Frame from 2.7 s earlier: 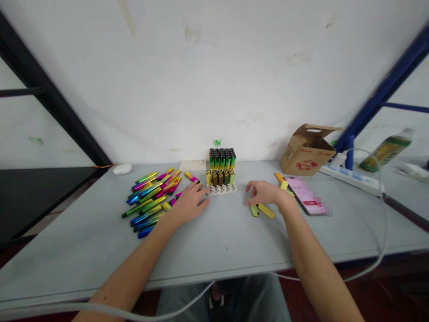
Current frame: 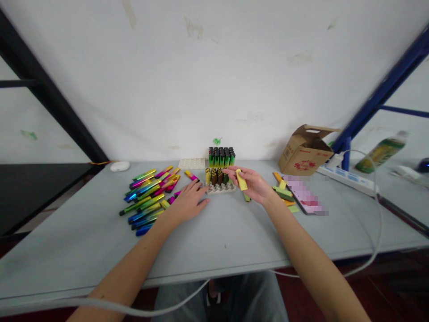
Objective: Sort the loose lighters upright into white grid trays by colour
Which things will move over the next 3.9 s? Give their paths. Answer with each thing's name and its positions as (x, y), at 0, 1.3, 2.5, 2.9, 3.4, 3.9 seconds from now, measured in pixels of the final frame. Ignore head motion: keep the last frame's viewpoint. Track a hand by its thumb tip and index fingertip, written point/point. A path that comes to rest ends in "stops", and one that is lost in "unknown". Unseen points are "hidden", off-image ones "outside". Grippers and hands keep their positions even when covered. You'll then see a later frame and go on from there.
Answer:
yellow lighter: (241, 181) (237, 179) (232, 183) stops
right hand: (236, 174)/(230, 169) (238, 170)/(238, 182) (233, 179)/(234, 188) (234, 178)/(235, 187) (236, 173)/(236, 185) (231, 174)/(221, 172)

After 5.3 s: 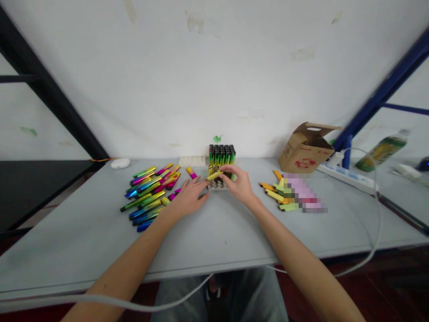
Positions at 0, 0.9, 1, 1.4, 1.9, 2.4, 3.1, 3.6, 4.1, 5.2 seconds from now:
dark olive lighter: hidden hidden hidden hidden hidden hidden hidden hidden (251, 178) (247, 160)
right hand: (220, 174)/(219, 171) (216, 174)/(208, 170) (216, 175)/(208, 172) (236, 168)/(230, 166) (239, 183)/(239, 177) (243, 177)/(248, 174) (263, 185)/(263, 179) (254, 192)/(254, 181) (252, 179)/(248, 169) (247, 153)/(241, 155)

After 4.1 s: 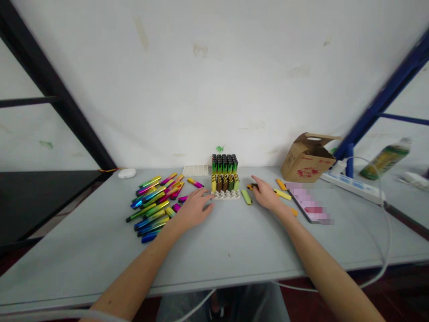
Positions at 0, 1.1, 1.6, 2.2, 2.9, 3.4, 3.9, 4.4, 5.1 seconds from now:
dark olive lighter: (254, 187) (249, 169) (246, 180) (248, 183) (242, 186) (242, 186) (242, 184) (241, 182) (232, 186)
right hand: (255, 187)/(252, 177) (250, 162)/(244, 164) (247, 172)/(245, 182) (251, 177)/(248, 183) (243, 181)/(241, 186) (242, 182)/(242, 187) (245, 179)/(240, 180) (238, 184)/(235, 179) (236, 187)/(233, 184)

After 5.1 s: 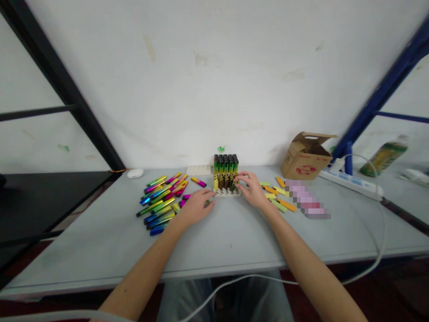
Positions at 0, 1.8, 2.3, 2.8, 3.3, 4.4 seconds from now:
light green lighter: (247, 195) (247, 195) (247, 195) (247, 195) (248, 191) (258, 167)

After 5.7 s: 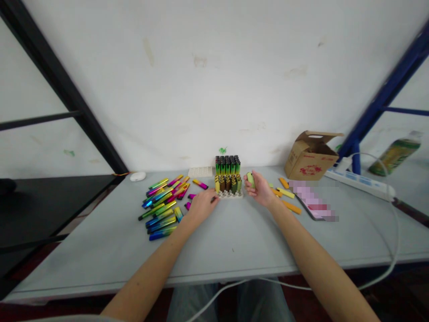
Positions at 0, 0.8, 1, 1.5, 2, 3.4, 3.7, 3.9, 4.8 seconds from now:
light green lighter: (251, 180) (252, 182) (252, 181) (247, 183) (250, 179) (240, 186) stops
right hand: (249, 172)/(245, 179) (252, 175)/(252, 183) (252, 175)/(251, 182) (245, 179)/(240, 178) (248, 175)/(247, 171) (249, 181)/(246, 175) (255, 185)/(252, 186) (252, 186)/(251, 188) (253, 170)/(248, 184)

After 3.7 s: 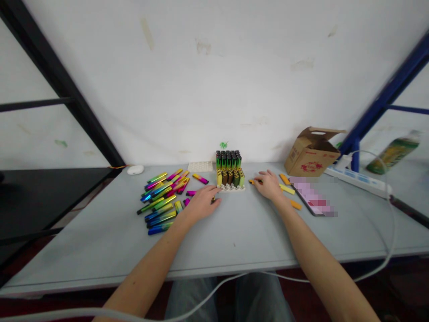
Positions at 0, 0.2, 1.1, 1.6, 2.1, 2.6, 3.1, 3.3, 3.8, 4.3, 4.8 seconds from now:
orange lighter: (254, 182) (253, 182) (253, 176) (253, 177) (251, 178) (251, 178) (251, 176) (248, 177) (248, 179) (251, 174) (244, 182)
right hand: (255, 181)/(252, 182) (252, 182)/(251, 184) (255, 165)/(250, 179) (253, 172)/(254, 180) (252, 175)/(253, 181) (251, 175)/(253, 182) (247, 176)/(247, 174) (246, 172)/(242, 172) (244, 173)/(238, 173) (249, 171)/(248, 172) (242, 183)/(243, 180)

